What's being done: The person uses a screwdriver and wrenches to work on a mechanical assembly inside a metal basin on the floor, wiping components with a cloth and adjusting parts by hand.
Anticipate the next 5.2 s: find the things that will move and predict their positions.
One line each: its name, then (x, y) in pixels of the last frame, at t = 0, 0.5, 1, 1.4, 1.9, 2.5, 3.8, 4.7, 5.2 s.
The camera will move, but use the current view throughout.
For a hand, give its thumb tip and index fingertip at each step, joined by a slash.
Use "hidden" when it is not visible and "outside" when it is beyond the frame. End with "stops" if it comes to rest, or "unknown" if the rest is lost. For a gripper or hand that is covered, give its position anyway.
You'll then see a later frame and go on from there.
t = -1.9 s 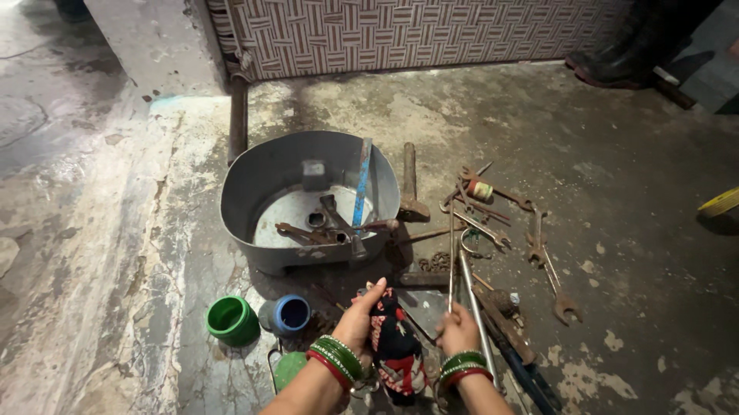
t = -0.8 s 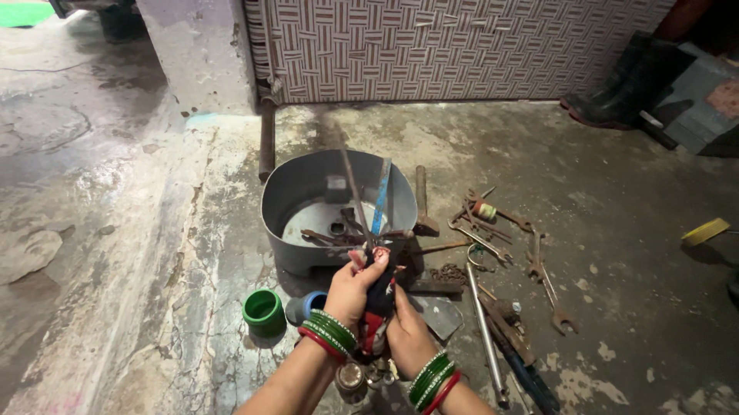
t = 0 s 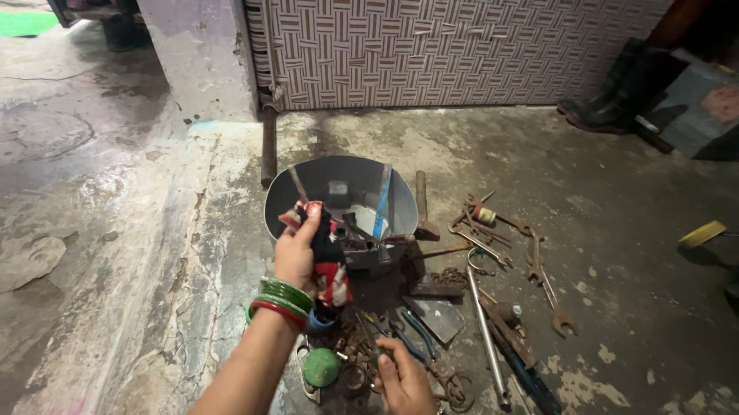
black and red patterned cloth: (324, 256) (370, 284) (287, 224) (275, 220) (375, 280) (313, 226) (375, 263) (325, 232) (356, 278)
long screwdriver with green handle: (343, 282) (364, 255) (343, 302) (329, 304) (357, 238) (348, 307) (383, 286) (352, 289) (369, 291)
left hand: (313, 208)/(319, 208) (363, 241)/(366, 242) (276, 179)/(273, 176) (258, 168)/(270, 180) (369, 245)/(365, 237) (309, 188)/(287, 188) (390, 264)/(377, 259) (339, 221)/(324, 228) (359, 248)/(346, 244)
right hand: (381, 356)/(376, 344) (390, 335)/(389, 321) (386, 381)/(393, 362) (381, 368)/(367, 400) (385, 334)/(389, 308) (391, 339)/(360, 363) (422, 313)/(394, 340) (401, 341)/(377, 366) (404, 336)/(385, 360)

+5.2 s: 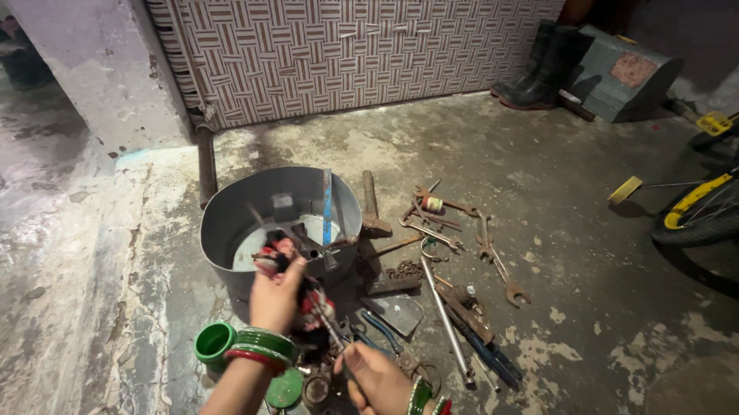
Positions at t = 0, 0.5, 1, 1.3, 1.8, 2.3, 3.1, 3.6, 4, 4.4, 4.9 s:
black and red patterned cloth: (303, 294) (303, 294) (349, 321) (352, 314) (391, 334) (392, 374) (349, 343) (316, 336) (328, 319) (342, 310) (339, 302)
long screwdriver with green handle: (314, 305) (291, 260) (322, 249) (350, 256) (420, 250) (436, 247) (359, 244) (334, 243) (353, 231) (359, 244) (350, 238)
blue saw blade: (327, 211) (327, 211) (327, 211) (327, 211) (327, 211) (327, 211) (327, 211) (327, 211) (327, 211) (319, 206) (306, 219)
left hand: (301, 263)/(288, 261) (311, 264)/(310, 269) (372, 303)/(363, 308) (374, 322)/(359, 307) (409, 368)/(390, 346) (419, 384)/(414, 358) (361, 312)/(355, 311) (326, 304)/(320, 299) (338, 294)/(333, 289) (350, 287)/(345, 278) (346, 281)/(338, 274)
right hand: (353, 345)/(340, 373) (354, 328)/(345, 333) (391, 312)/(374, 321) (391, 294)/(379, 299) (416, 278)/(403, 287) (442, 256)/(428, 263) (362, 286)/(349, 281) (364, 271)/(361, 254) (378, 253)/(377, 237) (388, 271)/(389, 252) (388, 245)/(392, 229)

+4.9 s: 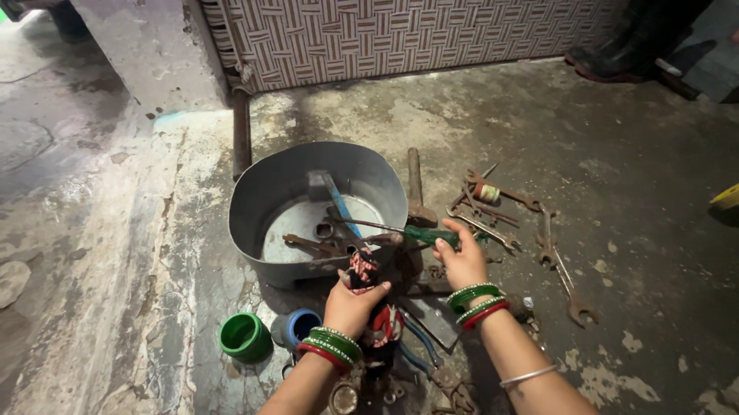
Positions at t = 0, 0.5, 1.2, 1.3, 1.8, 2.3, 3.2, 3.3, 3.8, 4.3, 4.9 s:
black and red patterned cloth: (376, 311) (354, 286) (326, 271) (328, 270) (344, 281) (395, 282) (392, 379) (394, 381) (401, 381) (416, 339) (345, 259)
silver tubular socket wrench: (483, 291) (483, 291) (483, 291) (483, 291) (483, 291) (483, 291) (483, 291) (483, 291) (488, 320) (516, 284) (355, 369)
grey basin: (318, 212) (318, 212) (318, 212) (320, 213) (318, 225) (320, 231) stops
left hand: (386, 287)/(378, 277) (366, 285)/(346, 271) (323, 282)/(313, 269) (329, 278)/(317, 268) (348, 295)/(333, 281) (403, 301)/(383, 253) (402, 342)/(396, 339) (403, 341)/(397, 339) (403, 339)/(408, 342) (378, 281)/(411, 308) (356, 238)/(339, 229)
right hand: (438, 243)/(444, 224) (396, 250)/(397, 235) (381, 278)/(374, 250) (384, 282)/(379, 254) (398, 273)/(390, 256) (433, 275)/(434, 253) (453, 361)/(458, 358) (474, 352)/(484, 333) (481, 366)/(483, 362) (493, 311)/(474, 323) (398, 361)/(396, 361)

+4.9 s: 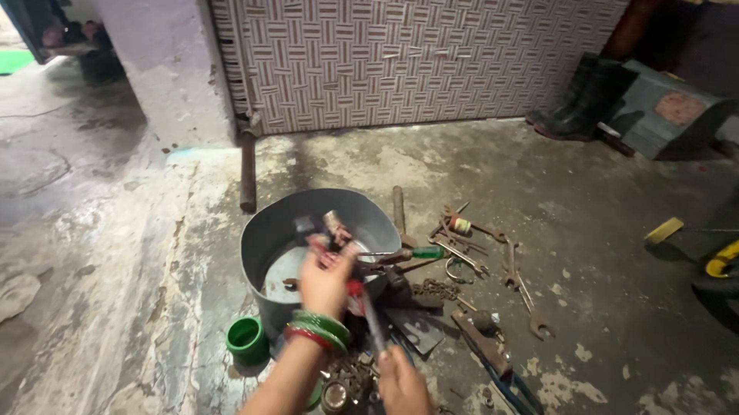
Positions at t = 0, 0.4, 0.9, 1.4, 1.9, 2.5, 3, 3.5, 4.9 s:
black and red patterned cloth: (344, 267) (354, 324) (290, 300) (290, 300) (309, 290) (336, 282) (359, 300) (337, 288) (328, 280)
silver tubular socket wrench: (365, 300) (354, 319) (327, 356) (321, 353) (342, 335) (360, 309) (372, 301) (364, 301) (368, 306)
left hand: (354, 250)/(340, 245) (359, 288)/(360, 291) (294, 255)/(305, 257) (299, 258)/(306, 263) (311, 248)/(294, 240) (342, 277)/(338, 269) (366, 297)/(359, 289) (345, 284)/(337, 279) (337, 273)/(327, 264)
right hand: (385, 360)/(382, 363) (385, 355)/(379, 358) (371, 371)/(359, 410) (372, 374)/outside (375, 360)/(359, 400) (383, 346)/(367, 381) (387, 340)/(370, 372) (381, 348)/(367, 385) (375, 350)/(361, 387)

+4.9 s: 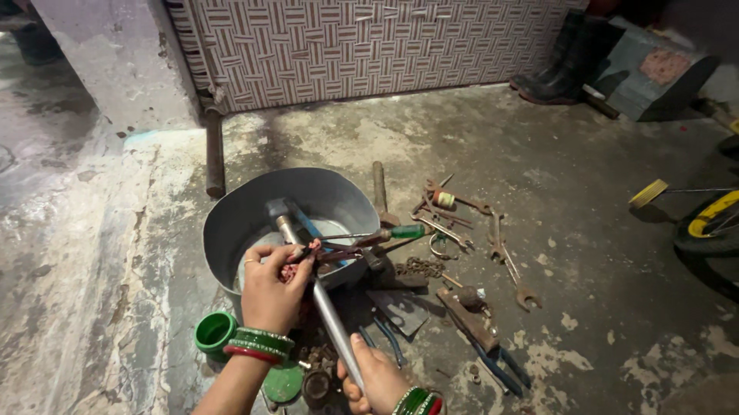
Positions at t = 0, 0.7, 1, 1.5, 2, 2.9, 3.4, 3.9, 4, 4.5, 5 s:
black and red patterned cloth: (300, 265) (302, 259) (358, 305) (329, 276) (288, 250) (344, 344) (389, 331) (368, 342) (374, 349) (387, 366) (392, 339)
silver tubular socket wrench: (323, 305) (326, 300) (356, 293) (340, 299) (321, 306) (357, 303) (420, 282) (462, 263) (464, 260) (469, 249) (474, 273)
left hand: (309, 257)/(298, 248) (315, 252)/(304, 242) (370, 298)/(360, 288) (341, 273)/(327, 270) (303, 247)/(272, 226) (360, 298)/(368, 291) (401, 344)/(394, 321) (388, 350)/(378, 332) (391, 357)/(384, 334) (402, 336)/(419, 329) (404, 342)/(415, 312)
right hand: (356, 334)/(343, 373) (361, 332)/(347, 373) (385, 314)/(370, 350) (370, 326)/(355, 365) (358, 347)/(346, 388) (382, 324)/(371, 360) (428, 250)/(415, 255) (515, 219)/(491, 225) (515, 224)/(484, 227) (491, 234)/(463, 251) (506, 252)/(482, 257)

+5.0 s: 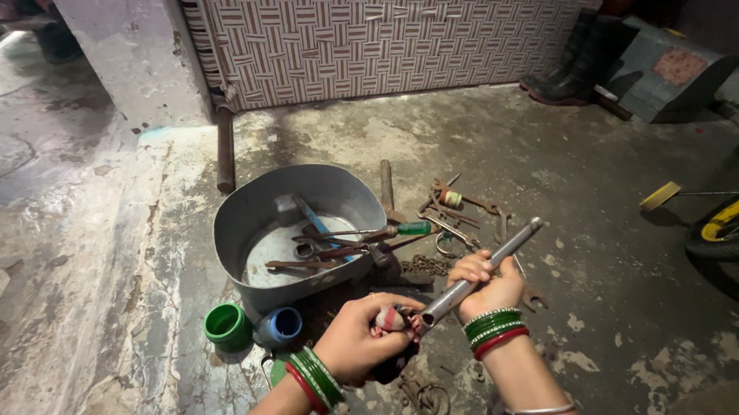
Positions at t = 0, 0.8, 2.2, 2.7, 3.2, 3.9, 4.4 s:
black and red patterned cloth: (395, 334) (406, 333) (389, 302) (278, 251) (307, 306) (332, 324) (247, 282)
silver tubular socket wrench: (480, 272) (472, 255) (405, 296) (315, 315) (342, 322) (334, 265) (295, 312)
left hand: (407, 337)/(419, 308) (413, 331)/(399, 329) (405, 305)/(387, 284) (290, 239)/(269, 232) (298, 253)/(309, 253) (336, 266)/(339, 266) (236, 227)/(237, 231)
right hand: (514, 251)/(489, 256) (487, 255)/(456, 257) (412, 275)/(391, 283) (334, 368)/(320, 358) (366, 328)/(330, 362) (364, 320)/(349, 314) (330, 360)/(319, 350)

